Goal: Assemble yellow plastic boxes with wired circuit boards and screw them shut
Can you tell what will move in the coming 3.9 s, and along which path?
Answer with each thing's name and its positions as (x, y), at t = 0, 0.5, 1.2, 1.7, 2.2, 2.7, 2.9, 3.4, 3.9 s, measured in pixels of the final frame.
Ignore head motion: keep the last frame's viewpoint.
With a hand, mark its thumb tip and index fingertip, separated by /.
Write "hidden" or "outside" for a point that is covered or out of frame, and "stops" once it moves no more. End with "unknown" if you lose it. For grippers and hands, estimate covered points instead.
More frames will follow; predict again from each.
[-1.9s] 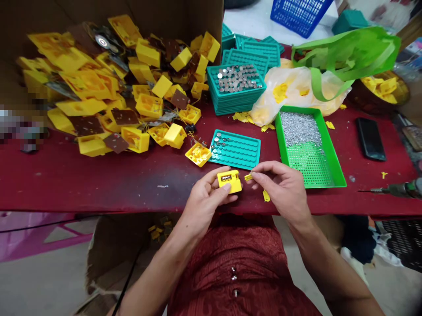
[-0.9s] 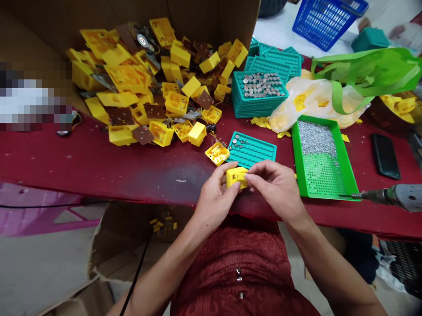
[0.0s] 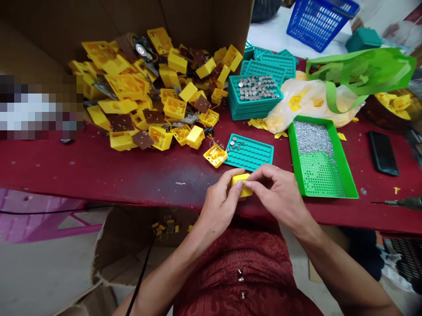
yellow plastic box: (241, 184) (243, 188) (253, 186) (277, 186) (277, 181) (277, 179) (276, 180) (280, 187) (280, 187)
grey electric screwdriver: (413, 203) (413, 203) (413, 203) outside outside outside outside outside outside
left hand: (243, 181)/(246, 172) (246, 191)/(248, 177) (268, 193)/(257, 174) (292, 192)/(275, 175) (292, 185)/(277, 172) (289, 183)/(277, 170) (288, 185)/(276, 171) (289, 184)/(279, 177) (292, 184)/(280, 177)
right hand: (246, 180)/(247, 185) (243, 187)/(241, 182) (388, 207)/(399, 203) outside (387, 161)/(390, 150) (379, 159)/(382, 149) (376, 158)/(381, 149) (415, 161)/(408, 150) (380, 159)/(383, 152)

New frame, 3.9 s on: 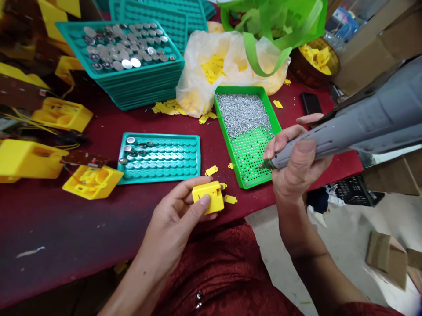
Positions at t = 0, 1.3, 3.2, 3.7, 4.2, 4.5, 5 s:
yellow plastic box: (208, 197) (218, 208) (226, 213) (151, 291) hidden hidden hidden
open yellow plastic box: (92, 182) (92, 182) (92, 182) (92, 182) (92, 182) (89, 181) (29, 237)
grey electric screwdriver: (356, 127) (330, 189) (344, 212) hidden hidden hidden hidden
left hand: (217, 193)/(210, 179) (229, 208)/(223, 190) (233, 212)/(233, 193) (156, 286)/(165, 281) (57, 255)/(51, 238) (104, 195)/(75, 173) (12, 254)/(34, 223)

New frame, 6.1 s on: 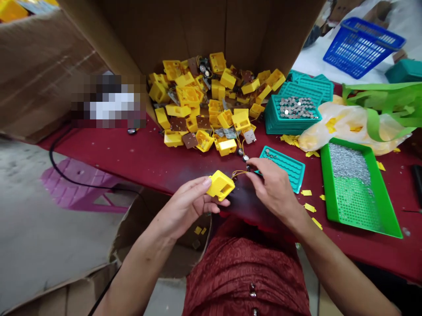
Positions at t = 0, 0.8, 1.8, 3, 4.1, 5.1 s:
open yellow plastic box: (221, 185) (238, 160) (247, 178) (259, 194) (265, 202) (280, 196)
wired circuit board: (251, 169) (259, 160) (258, 171) (279, 193) (285, 183) (288, 178)
left hand: (218, 181)/(225, 183) (253, 164)/(241, 158) (240, 162)/(252, 169) (269, 184)/(263, 184) (261, 188)/(278, 202) (288, 194)/(287, 181)
right hand: (248, 173)/(245, 165) (267, 147)/(265, 144) (269, 148)/(268, 146) (300, 177)/(293, 180) (290, 165)/(285, 168) (286, 202)/(283, 207)

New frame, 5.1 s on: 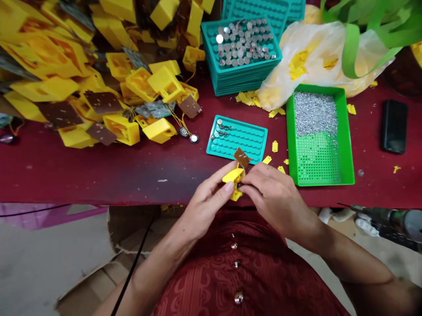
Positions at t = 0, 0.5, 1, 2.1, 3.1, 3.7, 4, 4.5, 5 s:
open yellow plastic box: (233, 182) (226, 178) (228, 201) (214, 193) (215, 197) (217, 190) (221, 189) stops
wired circuit board: (241, 158) (232, 155) (247, 172) (212, 214) (216, 201) (218, 195) (221, 196) stops
left hand: (236, 182)/(239, 164) (243, 178)/(233, 163) (239, 207)/(247, 178) (220, 194)/(224, 179) (225, 213)/(223, 174) (229, 206)/(223, 170) (233, 206)/(226, 167) stops
right hand: (242, 185)/(240, 189) (258, 176)/(250, 163) (249, 172)/(241, 165) (230, 214)/(214, 221) (225, 194)/(218, 197) (228, 189)/(225, 196) (231, 189)/(226, 198) (230, 187)/(223, 193) (235, 186)/(227, 192)

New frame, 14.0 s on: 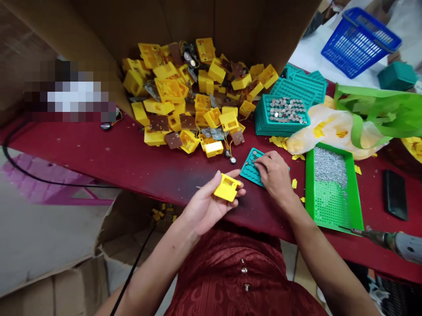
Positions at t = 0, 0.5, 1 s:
open yellow plastic box: (227, 188) (233, 184) (235, 184)
left hand: (222, 171)/(240, 173) (226, 173)/(239, 174) (233, 176)/(241, 172)
right hand: (258, 162)/(253, 164) (256, 160)/(251, 162) (243, 181)/(242, 185)

